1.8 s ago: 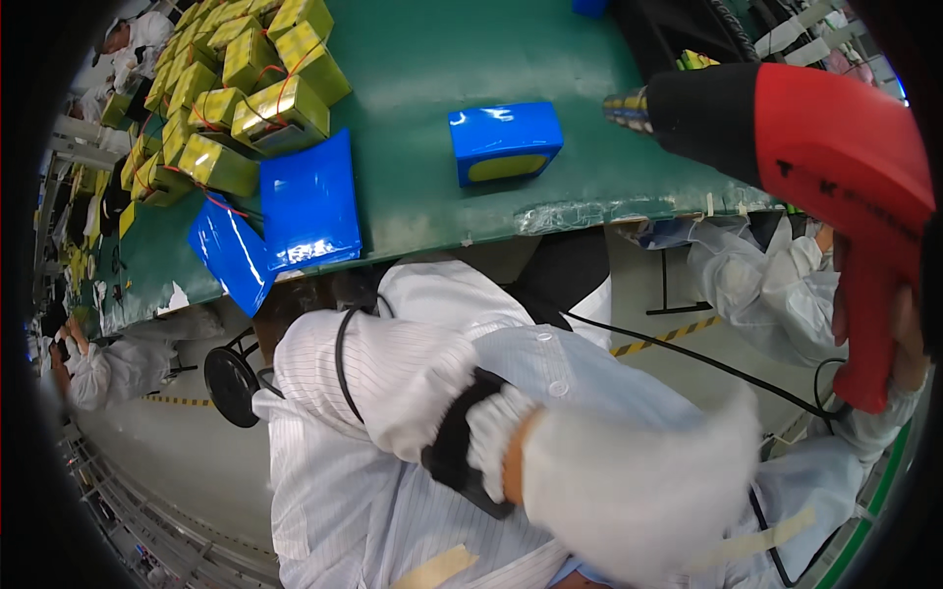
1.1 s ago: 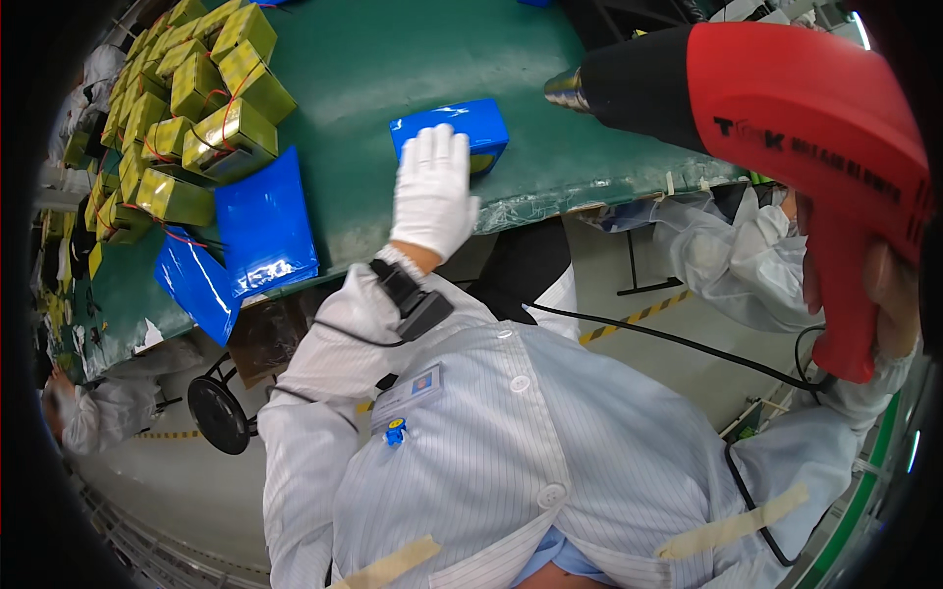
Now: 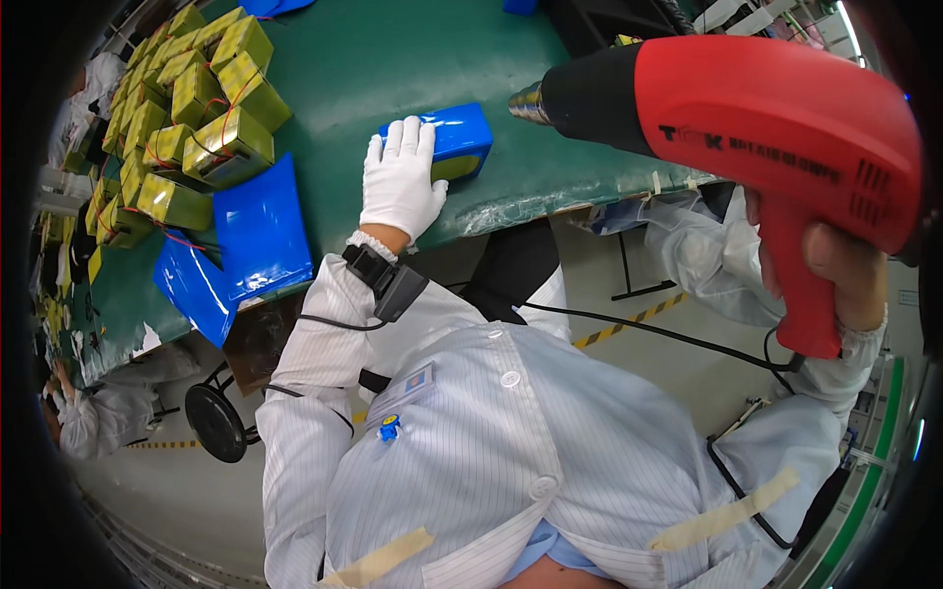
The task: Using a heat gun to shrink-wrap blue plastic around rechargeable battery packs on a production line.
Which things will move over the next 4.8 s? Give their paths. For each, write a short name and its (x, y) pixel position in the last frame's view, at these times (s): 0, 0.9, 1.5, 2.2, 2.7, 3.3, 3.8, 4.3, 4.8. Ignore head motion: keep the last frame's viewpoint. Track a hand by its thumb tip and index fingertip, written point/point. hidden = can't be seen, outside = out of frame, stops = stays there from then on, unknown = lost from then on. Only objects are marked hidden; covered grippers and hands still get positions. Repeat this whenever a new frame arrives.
red and black heat gun: (766, 121) (727, 106) (644, 70) (595, 50) (535, 29) (531, 27) (658, 73) (688, 160) (699, 170)
left hand: (438, 178)/(427, 124) (441, 216)/(438, 191) (391, 229)/(378, 208) (382, 223)/(376, 206) (381, 222)/(376, 206) (382, 223)/(376, 206) (379, 214)/(365, 187) (426, 189)/(411, 133) (443, 175)/(437, 121)
right hand: (822, 219)/(770, 159) (781, 175)/(733, 149) (693, 134)/(668, 136) (619, 116)/(625, 112) (569, 76)/(579, 80) (541, 60)/(560, 73) (680, 116)/(661, 120) (710, 210)/(672, 178) (715, 211)/(684, 181)

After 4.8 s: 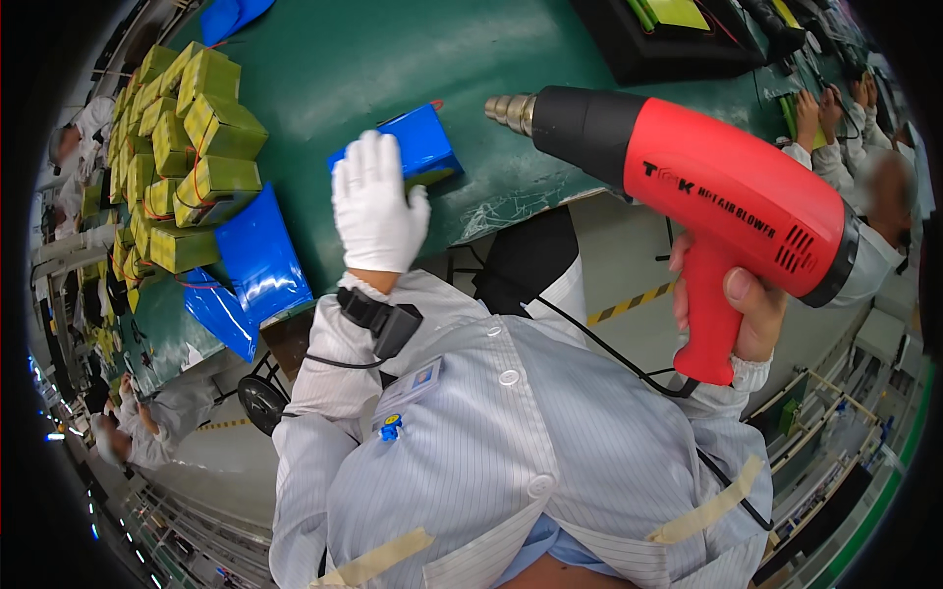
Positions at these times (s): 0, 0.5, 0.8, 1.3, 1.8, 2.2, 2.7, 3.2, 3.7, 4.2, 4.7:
red and black heat gun: (725, 194) (726, 212) (734, 221) (696, 217) (656, 290) (653, 302) (629, 306) (632, 299) (653, 287) (641, 266) (636, 248)
blue shrink-wrapped battery pack: (411, 150) (406, 151) (371, 162) (392, 157) (397, 161) (401, 148) (398, 157) (405, 153) (365, 166) (403, 151) (400, 157)
left hand: (415, 188)/(390, 132) (409, 194)/(375, 141) (465, 186)/(438, 131) (327, 202)/(288, 181) (386, 171)/(343, 146) (414, 160)/(366, 131) (393, 132)/(362, 139) (395, 110)/(382, 114) (476, 181)/(433, 110) (398, 175)/(353, 114) (402, 178)/(370, 107)
right hand: (734, 275)/(704, 200) (737, 307)/(707, 218) (742, 312)/(713, 226) (703, 298)/(674, 231) (651, 369)/(628, 292) (635, 371)/(626, 296) (610, 384)/(603, 312) (602, 378)/(599, 293) (623, 360)/(621, 276) (615, 337)/(610, 275) (630, 305)/(619, 286)

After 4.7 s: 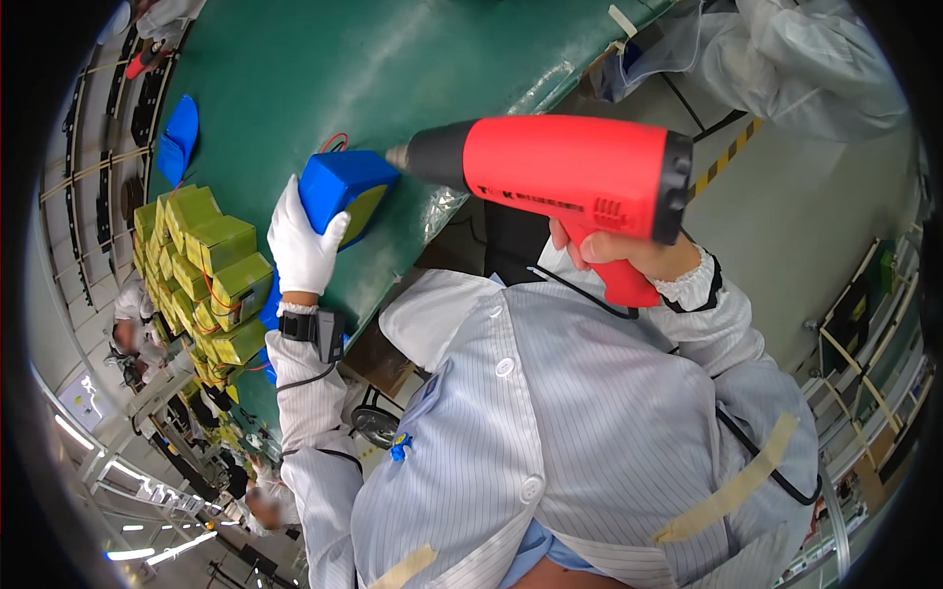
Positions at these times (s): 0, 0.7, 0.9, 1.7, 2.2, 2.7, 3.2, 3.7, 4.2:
red and black heat gun: (567, 177) (539, 134) (536, 139) (574, 223) (474, 227) (392, 278) (325, 314) (538, 202) (537, 143)
blue shrink-wrapped battery pack: (349, 193) (343, 200) (342, 199) (343, 190) (331, 187) (349, 188) (349, 188) (347, 179) (350, 192)
left hand: (350, 215)/(291, 178) (337, 226)/(293, 193) (336, 226)/(292, 192) (359, 223)/(301, 187) (391, 225)/(327, 195) (370, 271)/(363, 268) (332, 253)/(284, 242) (373, 234)/(303, 209) (353, 251)/(307, 157)
right hand: (588, 249)/(568, 231) (568, 198)/(533, 176) (565, 203)/(536, 179) (570, 290)/(541, 238) (497, 338)/(471, 253) (440, 386)/(432, 282) (379, 393)/(364, 325) (555, 303)/(540, 236) (559, 223)/(529, 191)

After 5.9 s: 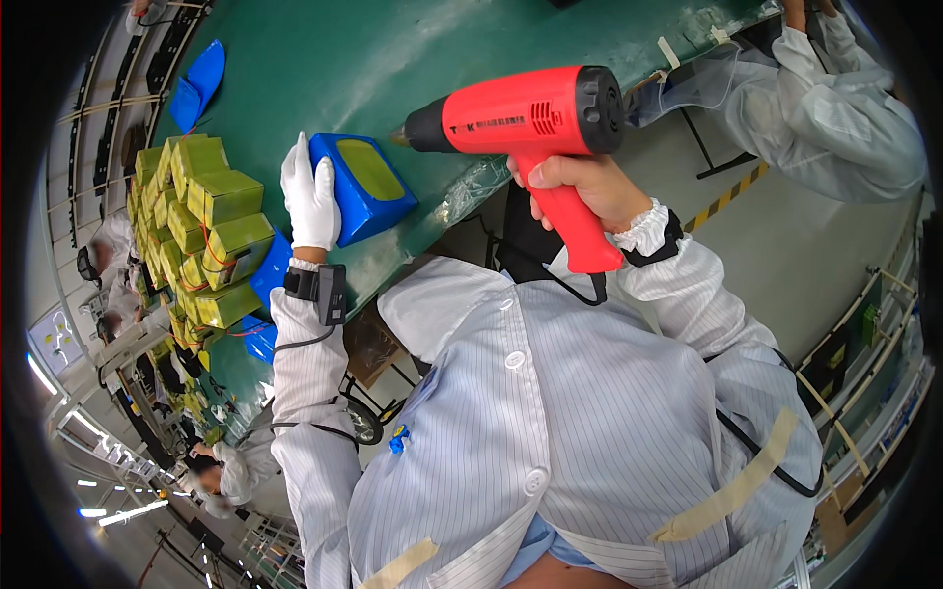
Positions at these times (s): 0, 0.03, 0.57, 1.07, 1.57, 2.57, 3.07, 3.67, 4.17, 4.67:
red and black heat gun: (519, 118) (519, 118) (524, 123) (552, 162) (561, 170) (551, 167) (527, 125) (508, 109) (559, 188) (537, 181)
right hand: (534, 178)/(512, 161) (533, 178)/(512, 161) (535, 183)/(512, 166) (578, 223)/(551, 202) (588, 231)/(556, 208) (579, 228)/(549, 203) (543, 185)/(518, 168) (529, 182)/(495, 158) (582, 258)/(550, 226) (561, 246)/(543, 224)

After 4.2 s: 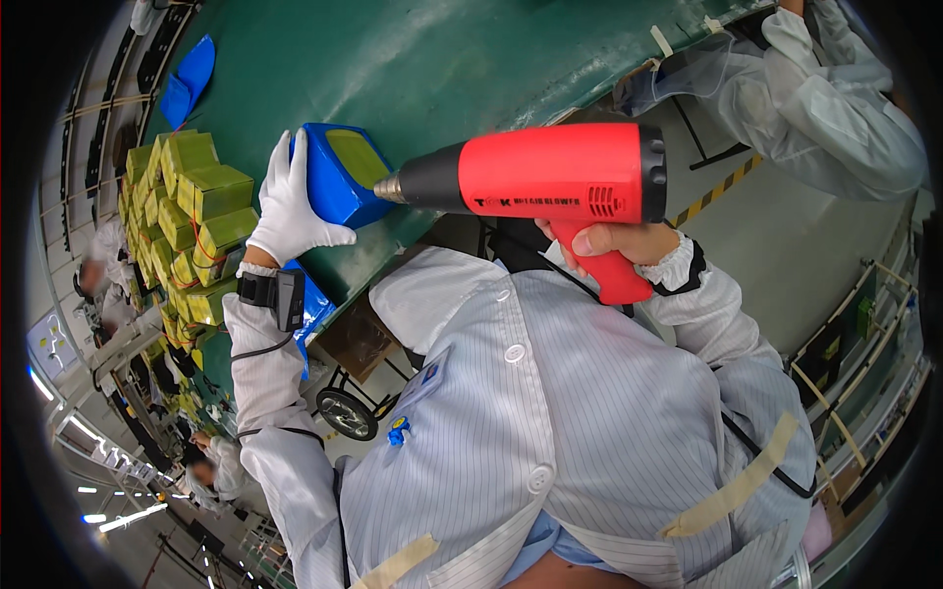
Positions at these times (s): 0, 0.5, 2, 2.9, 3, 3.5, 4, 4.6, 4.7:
red and black heat gun: (553, 174) (530, 168) (523, 172) (501, 147) (487, 130) (480, 96) (730, 131) (709, 97) (711, 66)
blue shrink-wrapped battery pack: (346, 174) (349, 174) (342, 175) (352, 174) (351, 174) (352, 171) (369, 120) (336, 129) (329, 123)
left hand: (348, 228)/(300, 130) (342, 221)/(300, 128) (344, 220)/(292, 131) (347, 220)/(297, 130) (345, 220)/(296, 131) (348, 218)/(299, 127) (468, 127)/(448, 51) (358, 111)/(305, 91) (341, 99)/(295, 90)
right hand: (577, 245)/(544, 214) (556, 234)/(537, 212) (549, 239)/(527, 213) (522, 201)/(513, 187) (510, 186)/(501, 174) (503, 157)/(487, 146) (721, 201)/(688, 154) (708, 187)/(656, 129) (725, 169)/(658, 101)

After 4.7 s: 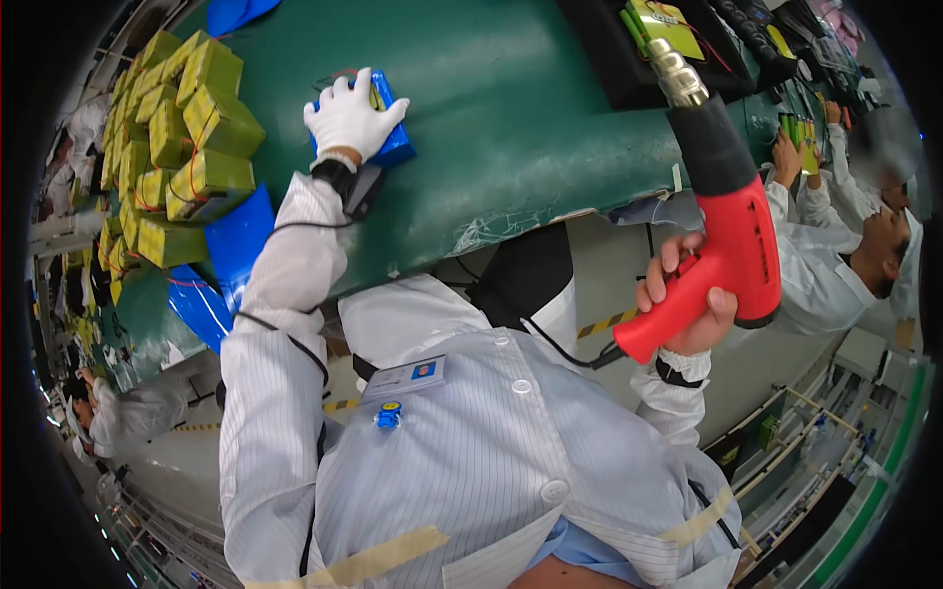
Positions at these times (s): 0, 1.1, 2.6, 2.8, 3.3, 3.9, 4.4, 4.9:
red and black heat gun: (732, 228) (537, 218) (491, 220) (479, 223) (445, 236) (465, 230) (507, 163) (455, 116)
blue shrink-wrapped battery pack: (377, 121) (382, 183) (388, 178) stops
left hand: (402, 105)/(363, 72) (370, 233)/(331, 194) (361, 243)/(349, 207) stops
right hand: (716, 296)/(685, 237) (550, 317)/(542, 251) (509, 326)/(507, 247) (501, 336)/(497, 252) (482, 337)/(469, 283) (496, 333)/(483, 274) (525, 264)/(530, 208) (475, 202)/(481, 151)

